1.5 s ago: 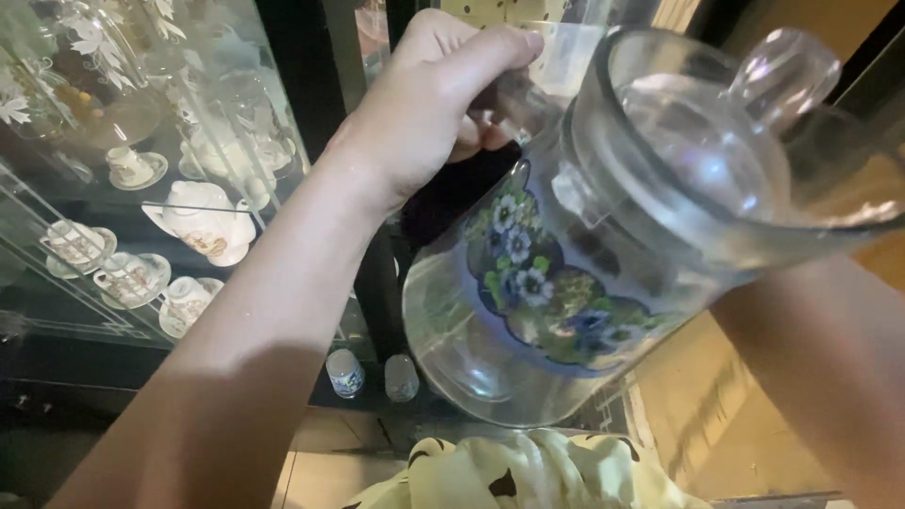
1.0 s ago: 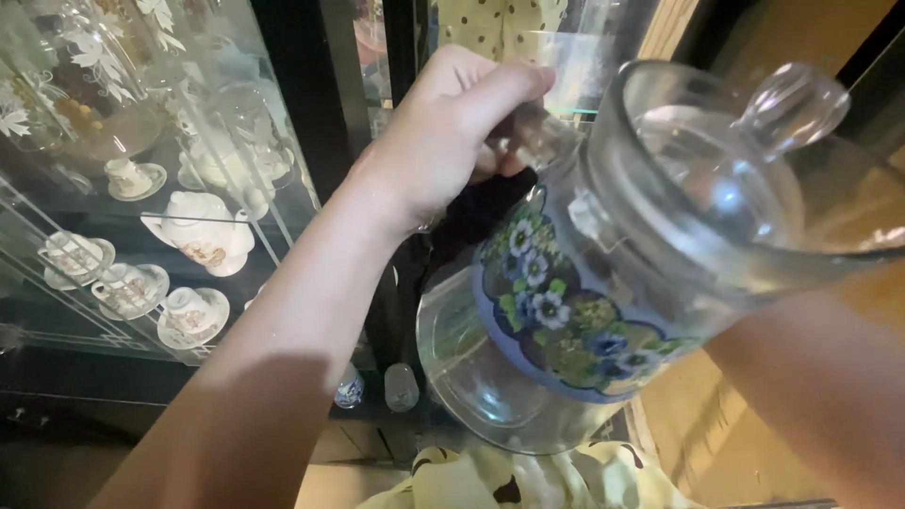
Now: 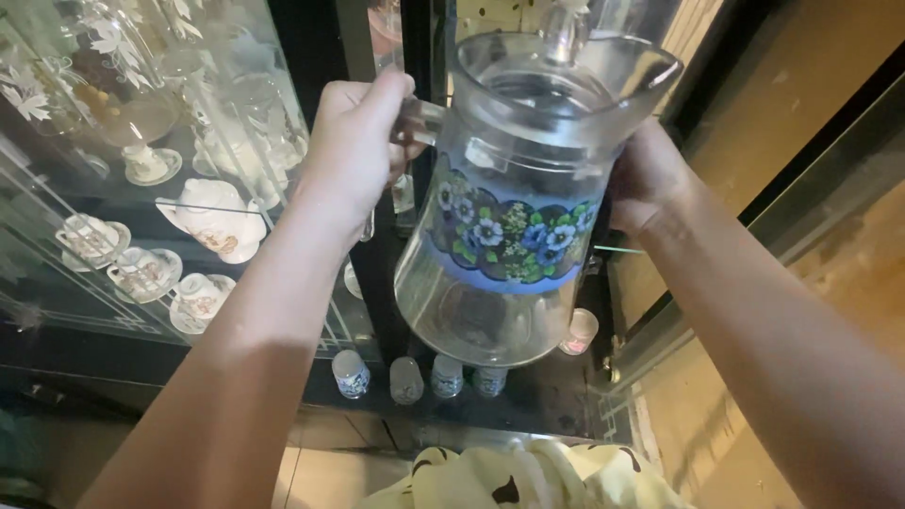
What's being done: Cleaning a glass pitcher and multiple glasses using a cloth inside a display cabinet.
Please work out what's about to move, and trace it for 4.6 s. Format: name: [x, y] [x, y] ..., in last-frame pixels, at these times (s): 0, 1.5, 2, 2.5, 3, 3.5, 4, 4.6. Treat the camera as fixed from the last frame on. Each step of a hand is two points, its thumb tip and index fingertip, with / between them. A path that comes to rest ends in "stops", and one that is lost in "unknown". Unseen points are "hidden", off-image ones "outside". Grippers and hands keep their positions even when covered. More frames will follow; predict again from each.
glass pitcher with blue floral band: [516, 212] [549, 178] [541, 165] [538, 108] [556, 163] [582, 186] [579, 143] [564, 138]
dark purple cloth: [601, 226] [533, 365] [548, 345] [613, 229] [604, 276] [571, 299] [567, 352] [580, 295]
left hand: [402, 76]/[418, 131] [428, 99]/[455, 156] [435, 99]/[474, 162] [454, 88]/[487, 145] [489, 75]/[504, 152] [481, 59]/[474, 126] [439, 77]/[461, 120] [499, 74]/[513, 130]
right hand: [586, 95]/[541, 109] [588, 257]/[554, 256] [635, 228]/[598, 220] [523, 264]/[529, 224] [640, 93]/[585, 101] [615, 162]/[580, 165] [625, 200]/[600, 200] [610, 191]/[589, 199]

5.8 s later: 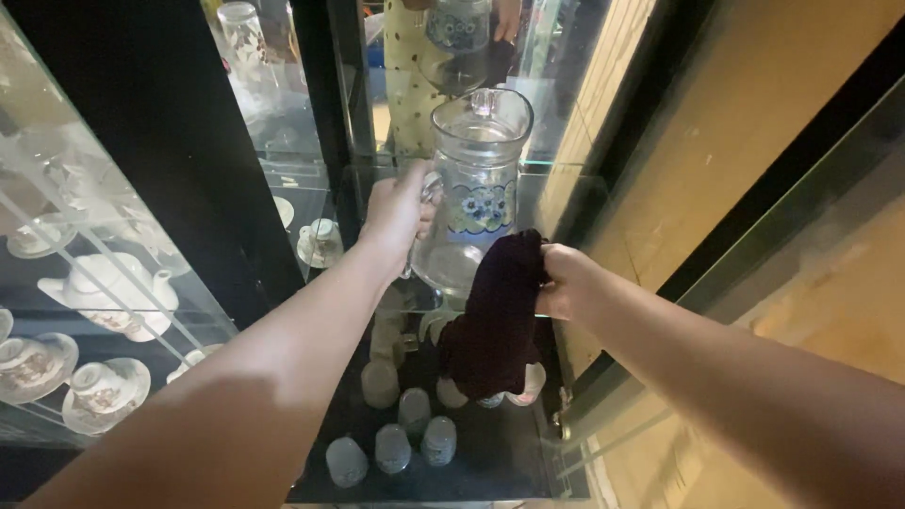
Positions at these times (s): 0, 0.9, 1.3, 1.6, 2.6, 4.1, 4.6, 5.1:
glass pitcher with blue floral band: [474, 198] [471, 186] [468, 194] [467, 200] [473, 190] [487, 205] [495, 200] [493, 193]
dark purple cloth: [498, 318] [496, 300] [494, 316] [478, 318] [422, 309] [365, 400] [373, 424] [360, 413]
left hand: [426, 163]/[437, 197] [426, 158]/[434, 193] [424, 175]/[429, 207] [424, 181]/[430, 210] [395, 232]/[401, 238] [302, 343]/[321, 357] [321, 359]/[333, 384] [301, 346]/[325, 371]
right hand: [527, 252]/[509, 259] [518, 240]/[498, 238] [533, 249]/[507, 246] [521, 256]/[492, 250] [395, 206]/[400, 222] [426, 199]/[420, 216] [522, 192]/[505, 234] [595, 149]/[570, 215]

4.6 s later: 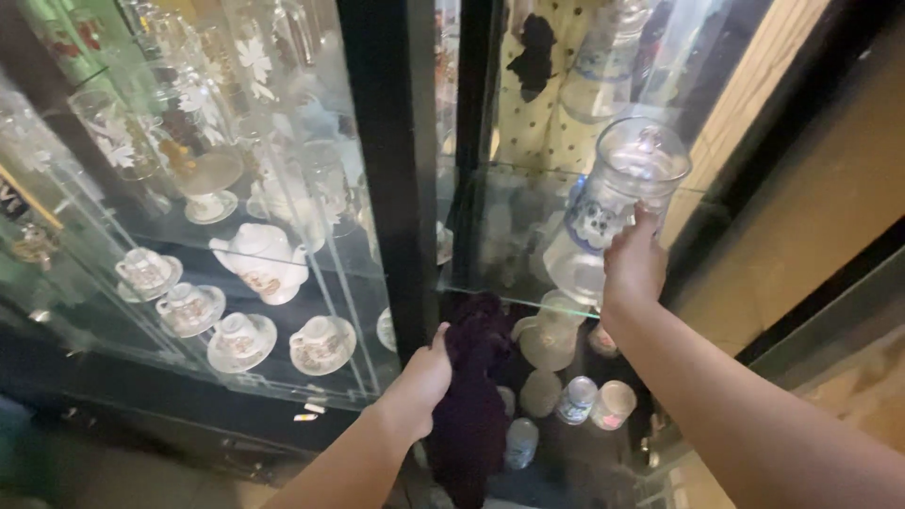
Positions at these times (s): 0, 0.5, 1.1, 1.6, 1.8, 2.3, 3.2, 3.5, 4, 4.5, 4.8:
glass pitcher with blue floral band: [615, 212] [617, 205] [617, 169] [612, 150] [608, 153] [603, 169] [603, 176] stops
dark purple cloth: [471, 396] [458, 385] [471, 344] [455, 350] [442, 339] [436, 343] [433, 361] [427, 366] [431, 365] [436, 377] [446, 380]
left hand: [437, 330]/[438, 355] [420, 316]/[430, 343] [437, 271]/[435, 295] [424, 279]/[424, 308] [415, 273]/[421, 301] [417, 274]/[415, 305] [409, 289]/[402, 320] [414, 299]/[433, 328] [408, 300]/[411, 330] [407, 310]/[407, 343] [417, 314]/[422, 345]
right hand: [643, 207]/[620, 244] [729, 174]/[694, 233] [709, 147]/[704, 171] [688, 117]/[688, 137] [681, 121]/[688, 145] [676, 137]/[672, 150] [670, 143]/[668, 156] [666, 144]/[667, 154] [667, 140]/[662, 153] [667, 137]/[662, 155] [667, 143]/[668, 164]

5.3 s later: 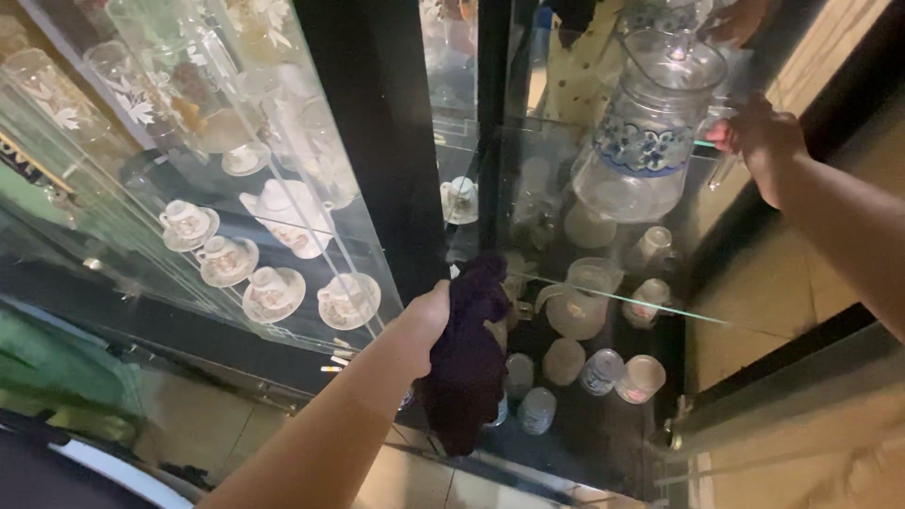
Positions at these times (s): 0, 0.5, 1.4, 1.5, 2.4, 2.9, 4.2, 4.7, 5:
glass pitcher with blue floral band: [646, 134] [643, 154] stops
dark purple cloth: [467, 353] [478, 356] [439, 417] [431, 420] [441, 406] [447, 400] [500, 390] [500, 402] [533, 411]
drinking glass with blue floral print: [536, 411] [536, 411] [536, 411] [536, 411] [523, 380] [531, 387] [546, 280] [555, 303] [571, 330]
left hand: [443, 281]/[449, 310] [461, 281]/[461, 306] [423, 338]/[403, 369] [420, 338]/[411, 367] [428, 349]/[424, 372] [430, 347]/[435, 367] [536, 267]/[556, 247] [522, 236]/[593, 252] [550, 248]/[614, 260]
right hand: [740, 110]/[722, 112] [753, 116]/[735, 131] [637, 352]/[648, 340] [613, 371]/[618, 357] [529, 401]/[523, 351] [544, 400]/[538, 362] [635, 281]/[577, 274] [624, 288]/[536, 278] [629, 292]/[575, 273]

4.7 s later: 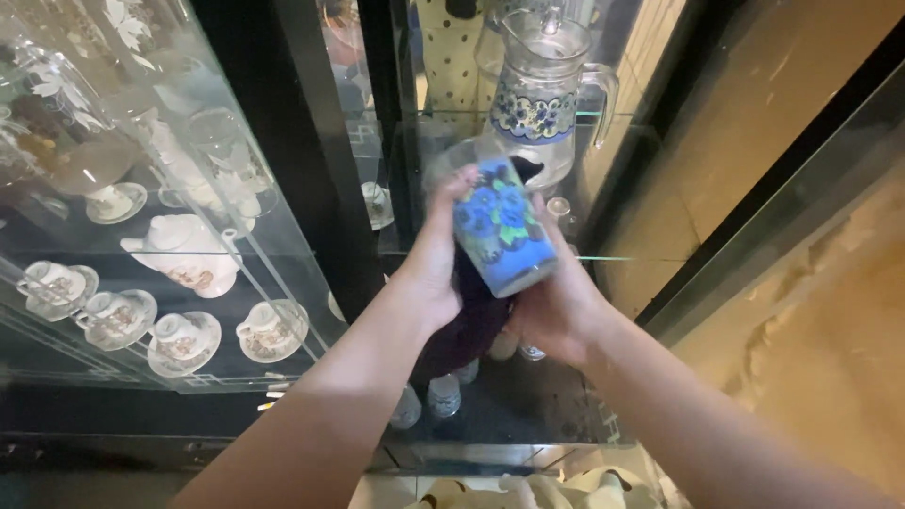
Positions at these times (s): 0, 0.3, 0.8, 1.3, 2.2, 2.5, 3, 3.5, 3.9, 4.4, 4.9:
dark purple cloth: [470, 318] [496, 321] [518, 205] [539, 275] [540, 281] [520, 257] [539, 276] [547, 244] [545, 279] [550, 333] [551, 313]
drinking glass with blue floral print: [495, 219] [511, 227] [467, 193] [514, 220] [502, 219] [479, 197] [525, 224] [506, 211] [516, 223] [557, 238] [534, 222]
left hand: [459, 171]/[513, 186] [483, 172]/[530, 187] [502, 158]/[493, 167] [519, 154]/[462, 170] [561, 192]/[488, 184] [529, 168]/[510, 168] [523, 171]/[488, 184] [538, 158]/[516, 154] [578, 174]/[490, 158] [611, 191]/[572, 163] [520, 135]/[517, 134]
right hand: [541, 204]/[474, 220] [546, 209]/[503, 212] [510, 192]/[540, 149] [587, 174]/[511, 187] [598, 162]/[540, 175] [578, 141]/[562, 143] [582, 166]/[518, 181] [602, 112]/[531, 142] [588, 172]/[528, 198] [565, 163]/[517, 190] [563, 187]/[515, 201]

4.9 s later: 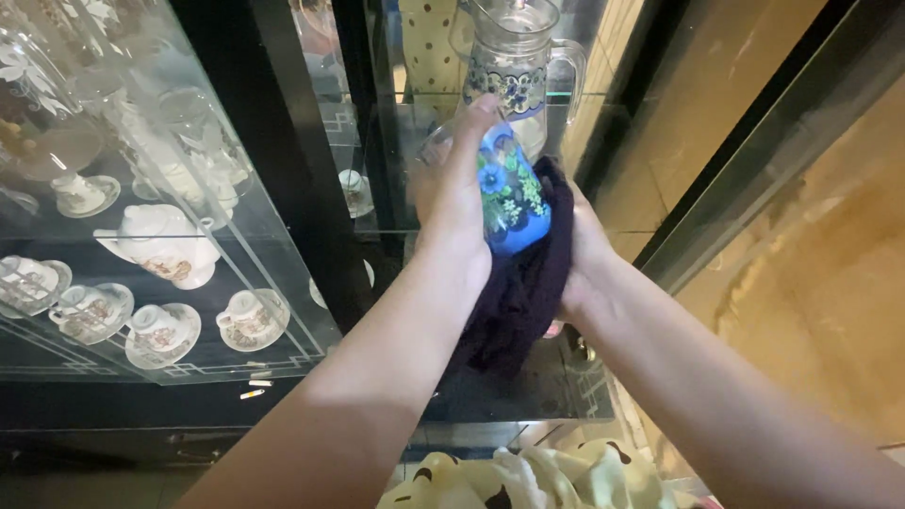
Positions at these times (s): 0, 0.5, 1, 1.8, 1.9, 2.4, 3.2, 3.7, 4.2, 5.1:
dark purple cloth: [526, 283] [555, 202] [569, 253] [571, 258] [567, 259] [514, 240] [554, 235] [533, 318] [484, 316] [430, 303]
drinking glass with blue floral print: [502, 187] [467, 209] [479, 204] [456, 196] [446, 201] [444, 198] [493, 228] [502, 233] [453, 207] [481, 139]
left hand: [489, 105]/[488, 109] [412, 159]/[465, 155] [400, 166]/[459, 160] [379, 179]/[435, 170] [372, 189]/[429, 171] [392, 151]/[449, 154] [491, 150]/[484, 142] [440, 155]/[515, 177] [368, 169]/[456, 180] [395, 213]/[425, 209]
right hand: [534, 161]/[488, 176] [558, 156]/[596, 152] [554, 200]/[585, 200] [576, 174]/[593, 194] [617, 158]/[615, 182] [521, 135]/[532, 138] [564, 138]/[527, 163] [516, 211]/[539, 194] [433, 236]/[492, 181] [467, 149]/[504, 112]

